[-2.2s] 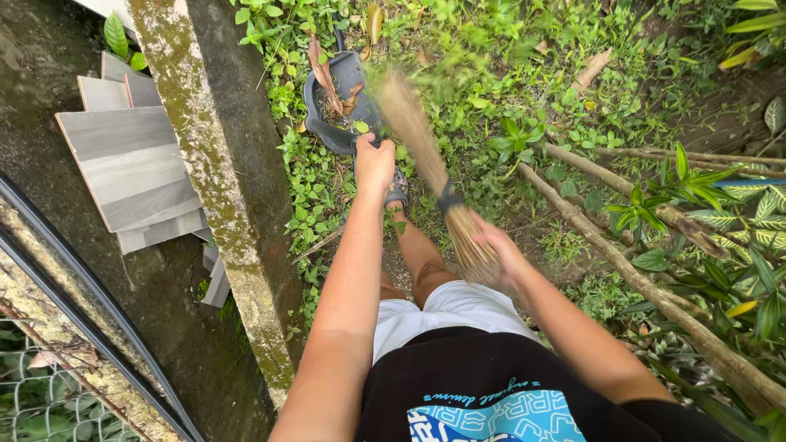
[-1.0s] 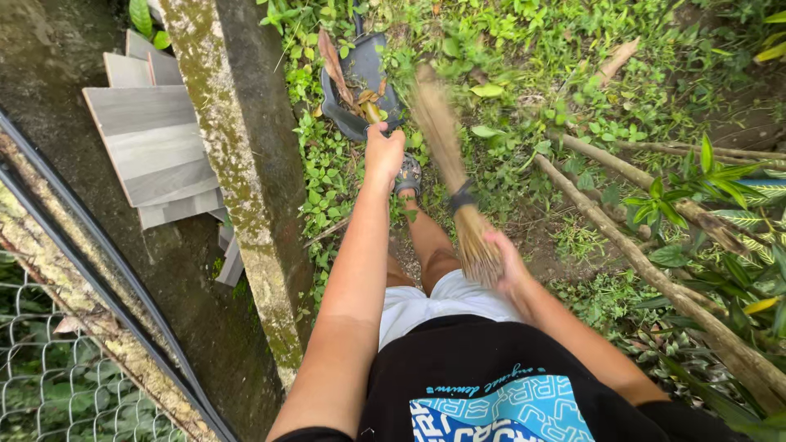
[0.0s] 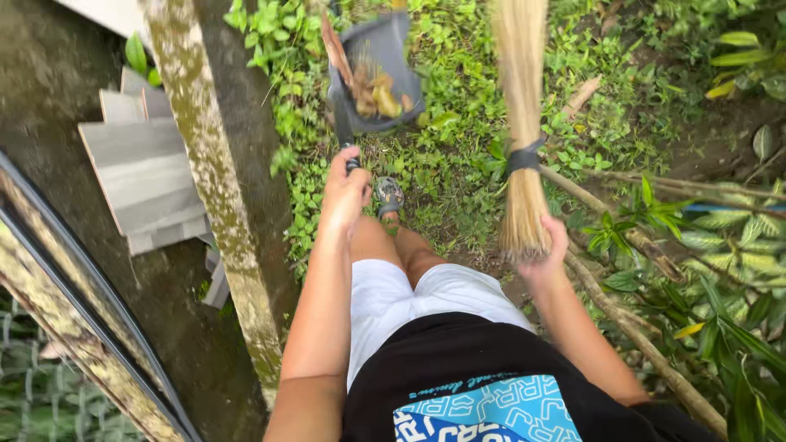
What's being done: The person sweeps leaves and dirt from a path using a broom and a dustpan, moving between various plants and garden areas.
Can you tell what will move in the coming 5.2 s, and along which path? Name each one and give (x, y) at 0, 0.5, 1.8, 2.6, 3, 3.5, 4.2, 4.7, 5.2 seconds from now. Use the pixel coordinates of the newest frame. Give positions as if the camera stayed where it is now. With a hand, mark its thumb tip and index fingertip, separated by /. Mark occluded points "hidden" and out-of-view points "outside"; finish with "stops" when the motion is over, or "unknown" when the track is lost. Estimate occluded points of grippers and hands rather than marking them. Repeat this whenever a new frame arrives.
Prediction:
stick broom with black band: (524, 141) (594, 75) (681, 23) (651, 50) (630, 68) (659, 69) (632, 123) (611, 142) (607, 93)
gray long-handled dustpan: (376, 76) outside outside outside outside outside outside outside outside
left hand: (365, 173)/(358, 149) outside outside outside outside outside outside outside outside
right hand: (547, 218)/(522, 205) (585, 101)/(570, 100) (706, 76)/(668, 82) (680, 126)/(645, 121) (635, 104)/(599, 128) (644, 123)/(623, 125) (604, 163)/(580, 158) (597, 195)/(565, 187) (617, 179)/(583, 167)

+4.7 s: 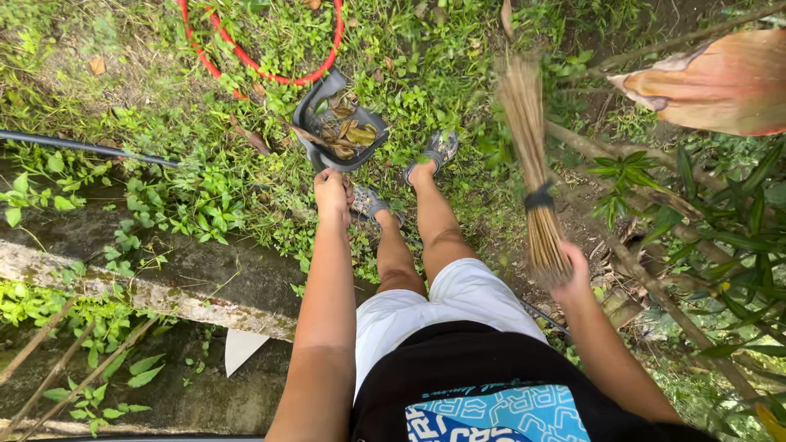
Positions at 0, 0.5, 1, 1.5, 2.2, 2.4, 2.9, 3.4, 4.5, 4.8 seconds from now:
stick broom with black band: (534, 174) (490, 183) (482, 126) (528, 52) (491, 74) (432, 125) (499, 130) (462, 182) (449, 189) (487, 214)
gray long-handled dustpan: (339, 124) (342, 123) (339, 122) (338, 117) (333, 120) (335, 122) (330, 128) stops
right hand: (558, 241)/(538, 233) (549, 262)/(528, 237) (498, 179)/(502, 163) (531, 113)/(528, 101) (502, 137)/(511, 113) (464, 182)/(467, 151) (505, 192)/(506, 174) (501, 257)/(498, 222) (478, 234)/(468, 229) (521, 292)/(518, 266)

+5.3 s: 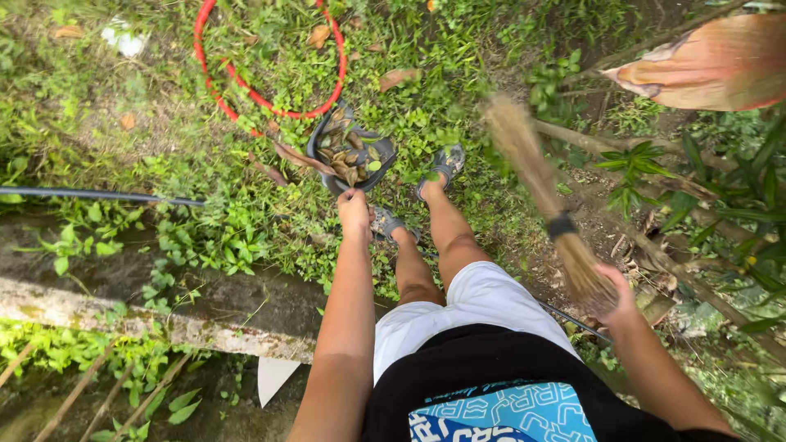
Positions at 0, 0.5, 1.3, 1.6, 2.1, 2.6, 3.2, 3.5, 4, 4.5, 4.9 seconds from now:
stick broom with black band: (549, 203) (447, 202) (442, 226) (492, 157) (432, 196) (410, 115) (401, 58) (400, 77) (451, 71) (445, 79) (393, 80)
coiled red hose: (270, 55) (270, 55) (270, 55) (270, 55) (270, 55) (270, 55) (270, 55) (270, 55) (270, 55) (295, 90) (231, 74)
left hand: (360, 191)/(356, 189) (360, 192)/(356, 189) (359, 195)/(354, 193) (358, 192)/(354, 190) (347, 205)/(348, 202) (358, 205)/(351, 199) (350, 232)/(325, 227) (341, 172)/(319, 162) (351, 108)/(342, 100) (351, 87)/(348, 83) (305, 98)/(290, 93)
right hand: (594, 258)/(572, 254) (497, 244)/(484, 228) (497, 275)/(483, 248) (504, 225)/(506, 198) (502, 242)/(481, 217) (452, 156)/(442, 129) (460, 100)/(447, 75) (434, 117)/(438, 98) (512, 100)/(490, 118) (495, 107)/(476, 121) (453, 116)/(442, 120)

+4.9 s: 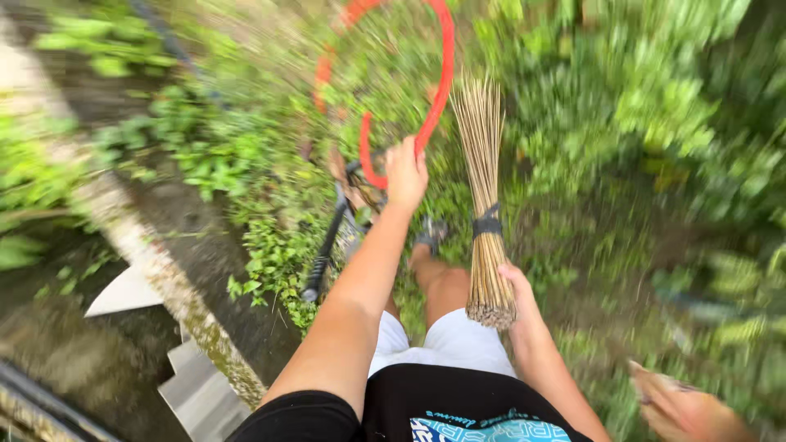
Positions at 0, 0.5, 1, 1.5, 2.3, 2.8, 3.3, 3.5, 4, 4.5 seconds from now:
stick broom with black band: (485, 203) (294, 223) (204, 295) (363, 253) (422, 167) outside outside outside outside outside
gray long-handled dustpan: (360, 196) (360, 196) (360, 196) (360, 196) (365, 142) (364, 90) (363, 81) stops
coiled red hose: (387, 88) (57, 175) (75, 398) (155, 297) stops
left hand: (419, 155)/(413, 141) (49, 352)/(44, 335) (175, 382)/(191, 371) (341, 285)/(298, 281) (306, 241)/(305, 238) (340, 112)/(342, 115) (343, 60)/(343, 62) (344, 53)/(345, 56) (337, 45)/(341, 46) (326, 54)/(326, 53)
right hand: (504, 269)/(489, 258) (373, 266)/(354, 260) (275, 302)/(261, 314) (414, 295)/(399, 287) (464, 244)/(447, 215) outside outside outside outside outside

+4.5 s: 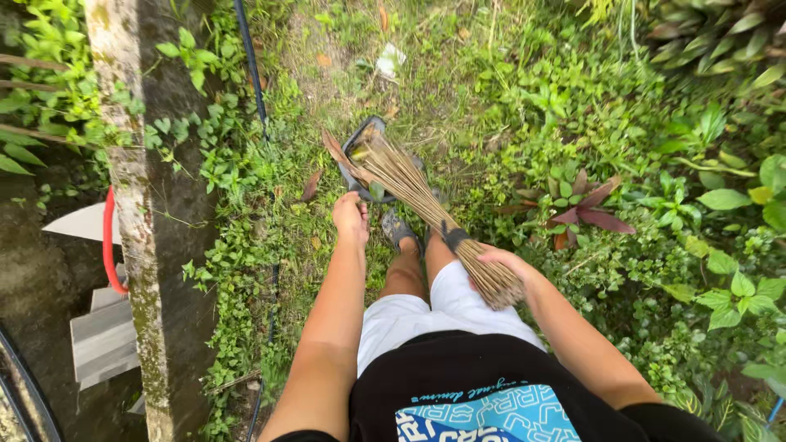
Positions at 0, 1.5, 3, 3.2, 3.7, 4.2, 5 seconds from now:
stick broom with black band: (438, 220) outside outside outside outside (387, 53) (402, 27)
gray long-handled dustpan: (373, 161) (338, 77) (337, 82) (336, 85) (333, 86) (328, 87) (327, 126)
left hand: (355, 194)/(356, 192) (310, 67)/(316, 69) (311, 85)/(314, 85) (308, 80)/(311, 80) (299, 83)/(303, 82) (291, 90)/(295, 88) (335, 193)/(326, 187)
right hand: (478, 251)/(463, 243) outside outside (438, 10)/(440, 1) outside (450, 32)/(444, 36) (447, 31)/(447, 46)

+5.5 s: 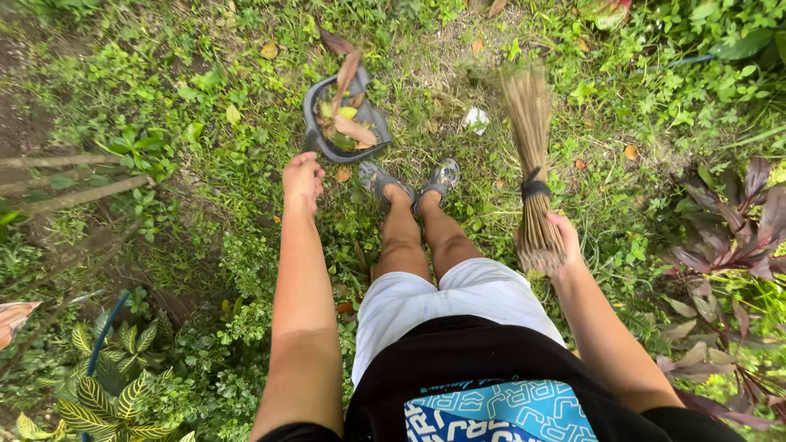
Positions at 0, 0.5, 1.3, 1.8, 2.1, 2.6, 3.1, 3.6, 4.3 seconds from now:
stick broom with black band: (533, 172) (429, 194) (428, 150) (383, 186) (395, 127) (373, 138) (375, 190) (355, 198) (352, 144)
gray long-handled dustpan: (345, 117) (328, 114) (301, 122) (286, 132) (285, 133) (281, 134) (271, 136) (270, 143) (249, 160)
left hand: (317, 165)/(316, 153) (310, 141)/(312, 137) (271, 197)/(271, 186) (278, 173)/(279, 168) (274, 176)/(275, 171) (270, 175)/(271, 170) (262, 196)/(262, 188) (264, 186)/(263, 179) (232, 269)/(232, 253)
right hand: (544, 214)/(525, 214) (460, 235)/(448, 240) (446, 196)/(443, 191) (419, 210)/(413, 209) (411, 169)/(407, 163) (407, 177)/(406, 162) (416, 220)/(413, 222) (397, 221)/(397, 228) (398, 164)/(385, 187)

